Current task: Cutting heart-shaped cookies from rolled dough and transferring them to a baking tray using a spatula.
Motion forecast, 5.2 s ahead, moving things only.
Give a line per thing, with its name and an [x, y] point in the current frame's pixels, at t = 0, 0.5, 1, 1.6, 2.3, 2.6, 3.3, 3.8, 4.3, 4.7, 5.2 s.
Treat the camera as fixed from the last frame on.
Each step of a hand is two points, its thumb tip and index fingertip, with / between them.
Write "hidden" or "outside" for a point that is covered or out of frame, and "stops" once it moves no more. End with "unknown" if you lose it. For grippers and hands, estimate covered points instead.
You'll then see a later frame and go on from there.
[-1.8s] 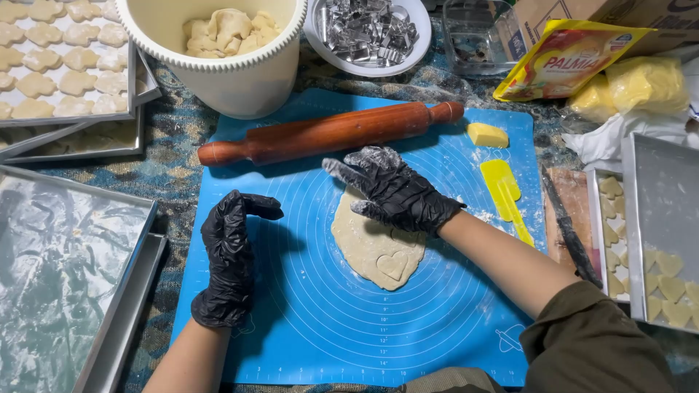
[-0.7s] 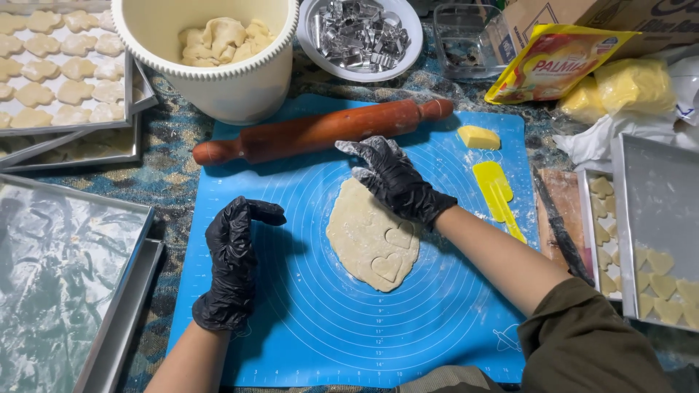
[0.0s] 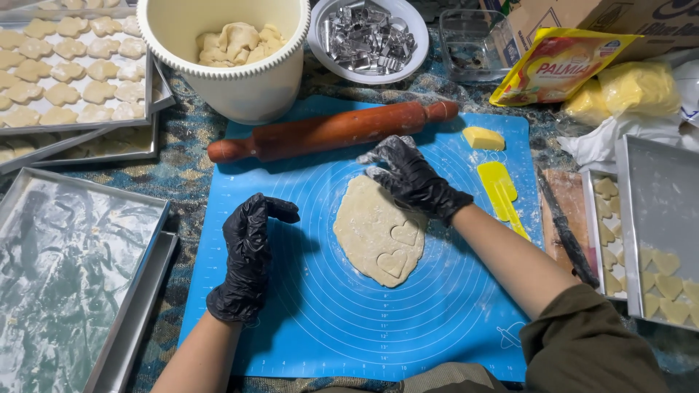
heart-shaped metal cookie cutter: hidden [409, 204] [402, 189] [388, 185] hidden hidden hidden hidden hidden [387, 186] [375, 186]
left hand: [271, 200]/[292, 200] [277, 204]/[295, 205] [285, 209]/[299, 212] [279, 208]/[293, 208] [254, 197]/[278, 195] [265, 200]/[283, 200] [257, 198]/[290, 209] [259, 199]/[282, 197] [251, 200]/[280, 215] [241, 190]/[272, 199] [238, 190]/[272, 200]
right hand: [366, 173]/[361, 155] [410, 193]/[404, 178] [404, 174]/[402, 162] [394, 178]/[393, 171] [325, 207]/[308, 182] [324, 206]/[304, 180] [324, 202]/[299, 184] [335, 219]/[309, 183] [331, 212]/[316, 173] [395, 187]/[390, 166] [381, 183]/[384, 173]

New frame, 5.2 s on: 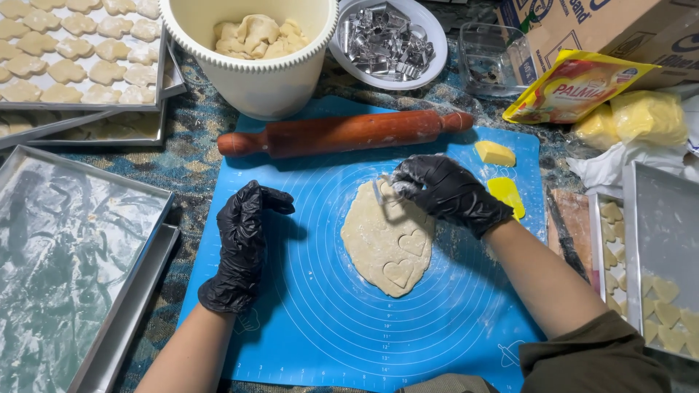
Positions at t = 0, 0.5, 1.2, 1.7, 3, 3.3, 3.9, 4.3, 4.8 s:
heart-shaped metal cookie cutter: [386, 193] [372, 205] hidden hidden hidden [368, 211] [369, 208] [369, 203] [368, 224]
left hand: [251, 187]/[284, 200] [256, 187]/[287, 201] [203, 180]/[252, 189] [220, 181]/[266, 193] [260, 197]/[280, 192] [272, 202]/[284, 194] [245, 186]/[282, 198] [261, 188]/[279, 182] [271, 197]/[281, 183]
right hand: [393, 190]/[396, 181] [378, 202]/[385, 197] [311, 212]/[310, 198] [310, 211]/[311, 175] [319, 178]/[321, 168] [356, 203]/[340, 176] [384, 210]/[355, 191] [379, 218]/[373, 185] [375, 224]/[373, 201]

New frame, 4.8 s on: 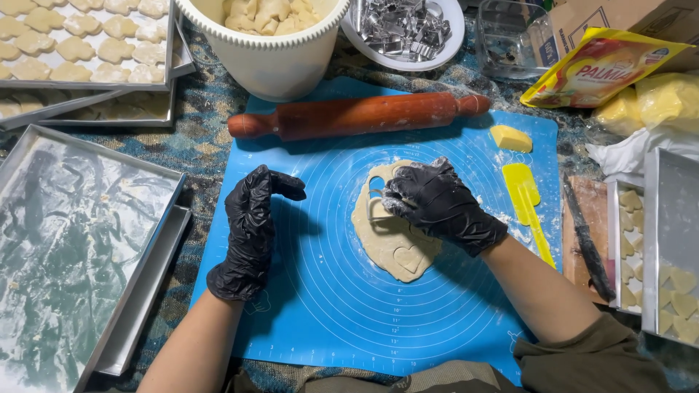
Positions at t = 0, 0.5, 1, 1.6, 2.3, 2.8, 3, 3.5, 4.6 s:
heart-shaped metal cookie cutter: [380, 210] [394, 221] [390, 177] [395, 174] [400, 177] [380, 201] [369, 221] [371, 222] hidden
heart-shaped dough cookie: [381, 211] [382, 209] [383, 198] [384, 199] [438, 162] stops
left hand: [284, 181]/[294, 167] [289, 184]/[294, 162] [280, 179]/[304, 189] [279, 180]/[304, 184] [284, 178]/[306, 190] [287, 181]/[305, 191] [284, 185]/[301, 187] [273, 174]/[292, 169] [238, 176]/[252, 181]
right hand: [388, 210]/[386, 186] [402, 225]/[394, 200] [401, 192]/[401, 161] [383, 220]/[384, 178] [441, 179]/[444, 149] [377, 198]/[380, 191] [383, 219]/[376, 196] [365, 191]/[366, 164] [306, 232]/[292, 169]

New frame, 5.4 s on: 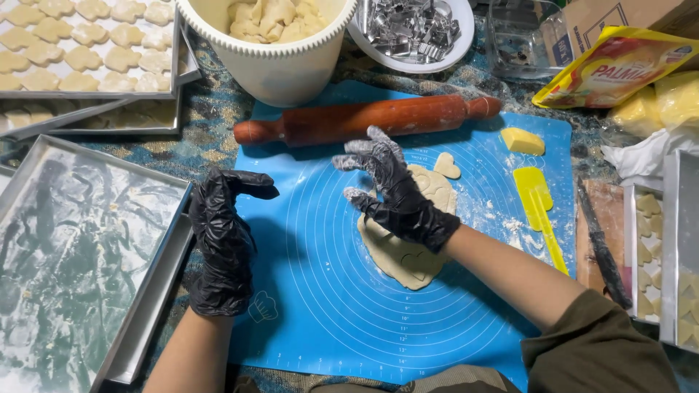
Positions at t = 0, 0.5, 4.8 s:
left hand: [226, 189]/[244, 193] [225, 193]/[245, 197] [215, 191]/[262, 194]
right hand: [344, 193]/[354, 128] [380, 231]/[383, 218] [316, 253]/[310, 192]

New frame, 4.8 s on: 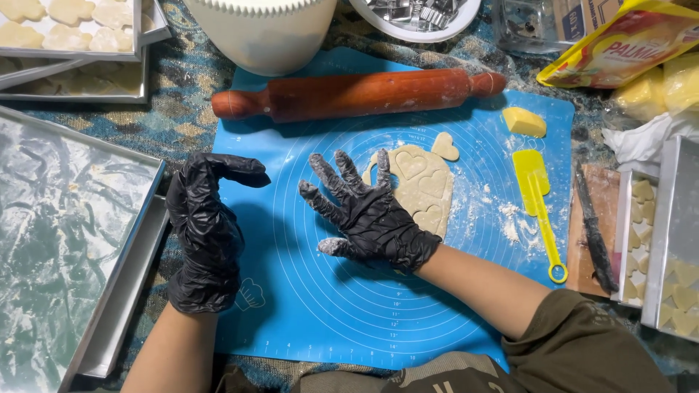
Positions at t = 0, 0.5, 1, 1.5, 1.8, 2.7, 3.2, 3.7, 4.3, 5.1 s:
heart-shaped metal cookie cutter: hidden [393, 235] [387, 233] [390, 229] [411, 202] stops
left hand: [195, 165]/[250, 170] [189, 165]/[243, 168] [212, 180]/[242, 181] [213, 185]/[243, 186] [216, 186]/[245, 187] [220, 177]/[247, 179] [211, 170]/[258, 178] [210, 175]/[259, 181] [233, 183]/[256, 172] [263, 186]/[261, 144]
right hand: [309, 233]/[303, 168] [383, 173]/[363, 111] [410, 234]/[387, 217] [399, 219]/[397, 212] [418, 196]/[418, 186] [419, 196]/[419, 177] [428, 174]/[431, 150] [392, 152]/[374, 103] [342, 217]/[327, 160] [342, 228]/[321, 171]

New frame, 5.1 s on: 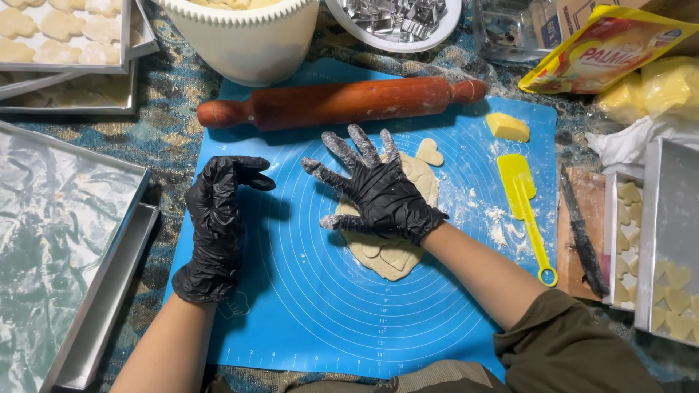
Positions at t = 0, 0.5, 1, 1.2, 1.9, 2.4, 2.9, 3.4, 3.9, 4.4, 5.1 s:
heart-shaped metal cookie cutter: [396, 209] [396, 209] [394, 209] [393, 209] [432, 153] [466, 179] hidden hidden hidden hidden hidden
rolled dough sheet: [388, 217] [388, 217] [388, 217] [388, 217] [388, 217] [388, 217] [388, 217] [395, 216] [428, 213] [468, 212] [419, 144]
left hand: [247, 190]/[245, 149] [214, 168]/[239, 158] [226, 173]/[250, 160] [217, 164]/[262, 169] [228, 173]/[261, 165] [313, 187]/[318, 183] [367, 189]/[355, 181] [387, 159]/[385, 149] [435, 171]/[428, 151] [467, 133]/[473, 120] [398, 77]/[393, 61]
right hand: [329, 233]/[308, 176] [385, 188]/[378, 155] [395, 210]/[393, 187] [407, 211]/[389, 189] [450, 177]/[460, 161] [474, 182]/[484, 157] [423, 180]/[451, 158] [418, 160]/[428, 147] [468, 173]/[479, 146] [445, 217]/[433, 165] [478, 177]/[469, 158]

